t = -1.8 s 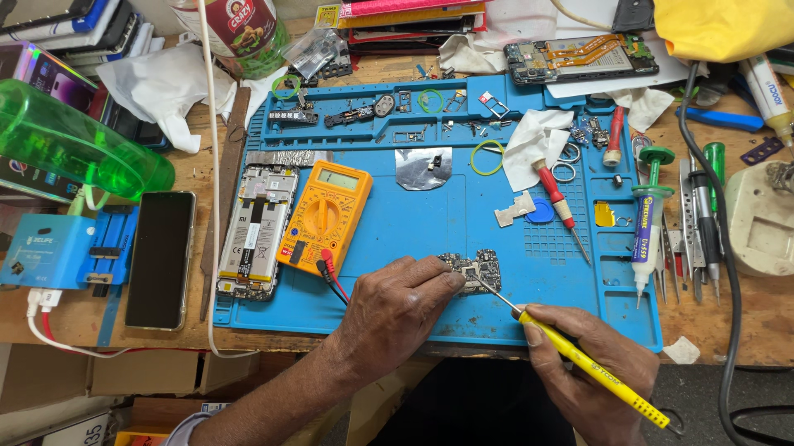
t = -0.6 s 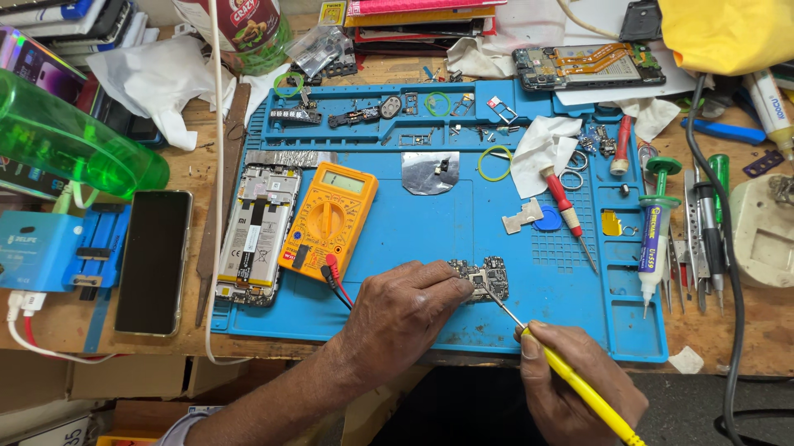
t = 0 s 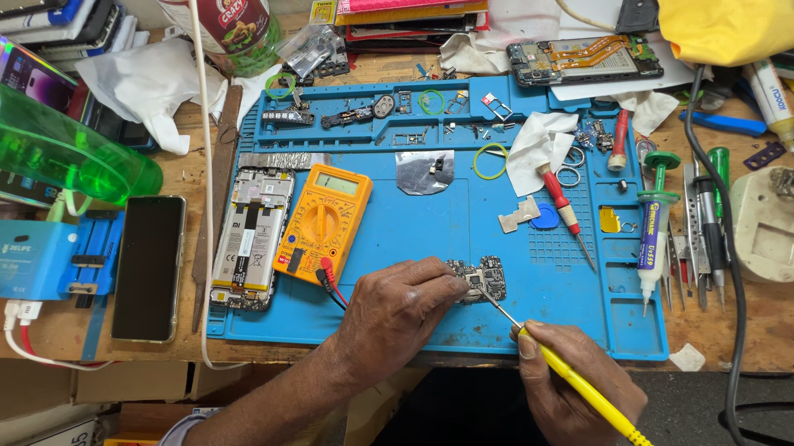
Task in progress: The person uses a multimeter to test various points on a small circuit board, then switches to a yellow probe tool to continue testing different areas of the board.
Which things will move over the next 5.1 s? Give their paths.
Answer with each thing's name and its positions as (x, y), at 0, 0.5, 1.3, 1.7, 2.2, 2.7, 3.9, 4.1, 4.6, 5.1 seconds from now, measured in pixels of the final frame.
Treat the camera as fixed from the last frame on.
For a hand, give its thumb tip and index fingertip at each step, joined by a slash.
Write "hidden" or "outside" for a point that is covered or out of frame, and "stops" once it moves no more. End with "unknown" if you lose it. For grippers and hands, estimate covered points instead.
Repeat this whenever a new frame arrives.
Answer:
yellow soldering iron: (566, 372) (563, 371) (562, 371) (563, 372) (561, 371) (559, 376) (555, 377) (571, 379) (530, 348) (598, 375)
small phone circuit board: (475, 279) (476, 279) (475, 278) (476, 279) (476, 278) (476, 279) (475, 280) (473, 281) (466, 306) (467, 308)
left hand: (459, 298)/(460, 289) (456, 300)/(460, 289) (457, 301)/(461, 289) (458, 300)/(462, 287) (458, 300)/(462, 288) (459, 298)/(460, 290) (460, 301)/(461, 291) (460, 300)/(461, 292) (445, 298)/(442, 291) (449, 323)/(462, 311)
right hand: (526, 339)/(533, 323) (520, 338)/(528, 323) (521, 338)/(529, 322) (519, 336)/(527, 320) (517, 335)/(524, 321) (518, 344)/(526, 326) (513, 344)/(523, 329) (532, 342)/(539, 328) (502, 327)/(504, 290) (564, 336)/(567, 311)

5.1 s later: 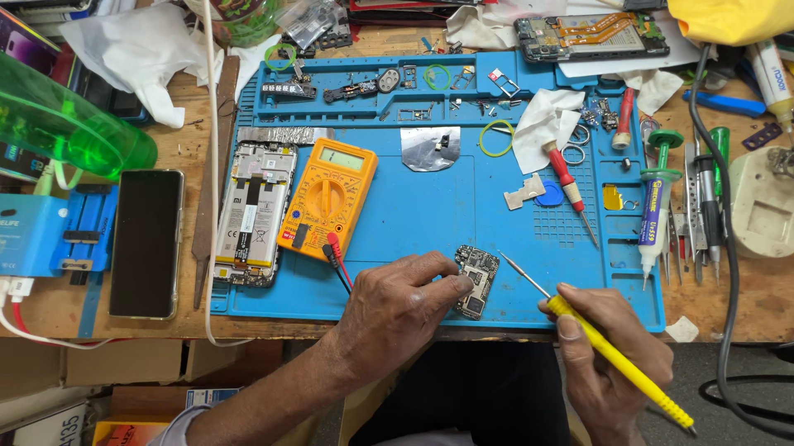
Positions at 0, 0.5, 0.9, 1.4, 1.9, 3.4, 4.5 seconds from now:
yellow soldering iron: (600, 344) (605, 342) (602, 343) (599, 344) (591, 345) (585, 344) (596, 321)
right hand: (568, 308)/(571, 284) (558, 315)/(566, 298) (553, 314)/(559, 297) (553, 315)/(557, 300) (544, 318)/(548, 303) (536, 317)/(540, 305) (546, 293)/(548, 287)

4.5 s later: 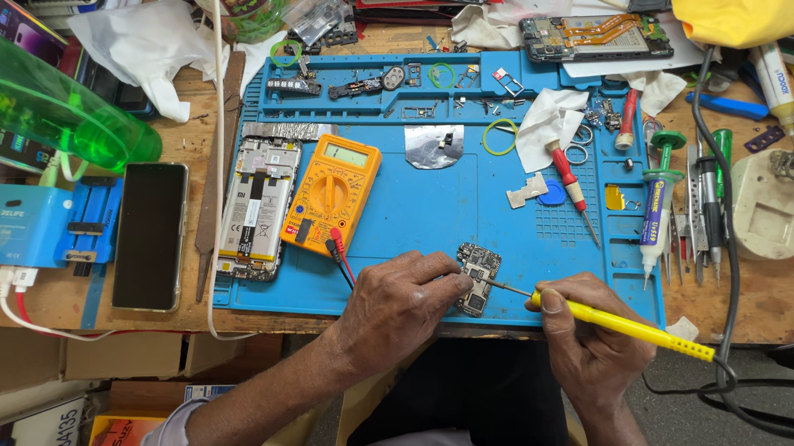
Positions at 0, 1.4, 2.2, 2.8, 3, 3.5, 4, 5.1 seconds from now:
yellow soldering iron: (597, 317) (591, 320) (589, 320) (593, 319) (603, 321) (524, 299) (515, 293) (522, 295)
left hand: (454, 298)/(466, 283) (454, 297)/(465, 282) (453, 299)/(465, 284) (453, 299)/(465, 284) (457, 297)/(465, 284) (452, 328)/(445, 289) (436, 321)/(433, 308) (439, 302)/(436, 290)
right hand: (547, 290)/(549, 284) (542, 290)/(544, 289) (540, 288)/(542, 288) (544, 289)/(546, 288) (555, 287)/(553, 284) (477, 325)/(489, 256) (458, 314)/(497, 259) (476, 304)/(488, 260)

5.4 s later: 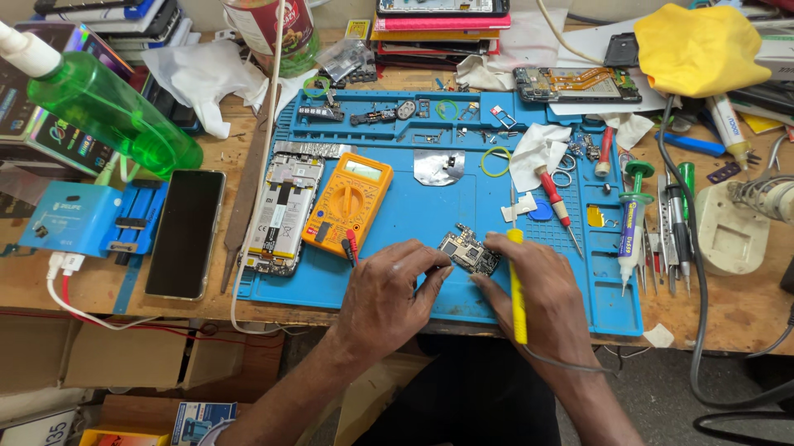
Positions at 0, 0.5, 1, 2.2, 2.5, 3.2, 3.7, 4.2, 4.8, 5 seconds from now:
left hand: (448, 272)/(445, 264) (462, 281)/(458, 272) (456, 282)/(452, 273) (463, 282)/(458, 257) (456, 280)/(479, 250) (452, 287)/(473, 255) (449, 292)/(472, 254) (461, 290)/(463, 236) (458, 301)/(467, 253) (456, 302)/(463, 251)
right hand: (476, 281)/(490, 240) (468, 279)/(493, 228) (472, 271)/(496, 221) (486, 277)/(508, 231) (485, 277)/(502, 236) (486, 278)/(506, 231) stops

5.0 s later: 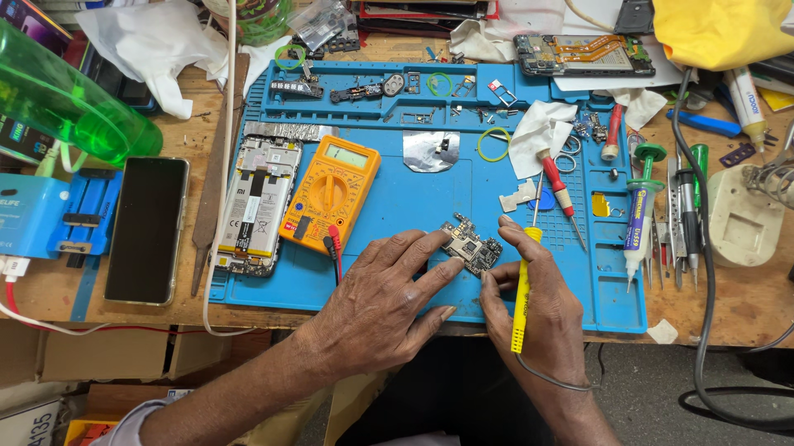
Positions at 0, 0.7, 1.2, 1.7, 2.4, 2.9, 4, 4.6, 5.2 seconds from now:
yellow soldering iron: (524, 275) (523, 273) (523, 274) (524, 271) (523, 273) (525, 274) (589, 297) (612, 324) (586, 323)
right hand: (485, 281)/(506, 233) (486, 282)/(505, 232) (485, 280)/(505, 228) (486, 279)/(506, 227) (487, 280)/(507, 229) (487, 279)/(508, 230) (555, 274)/(567, 228) (561, 295)/(563, 281) (541, 295)/(541, 287)

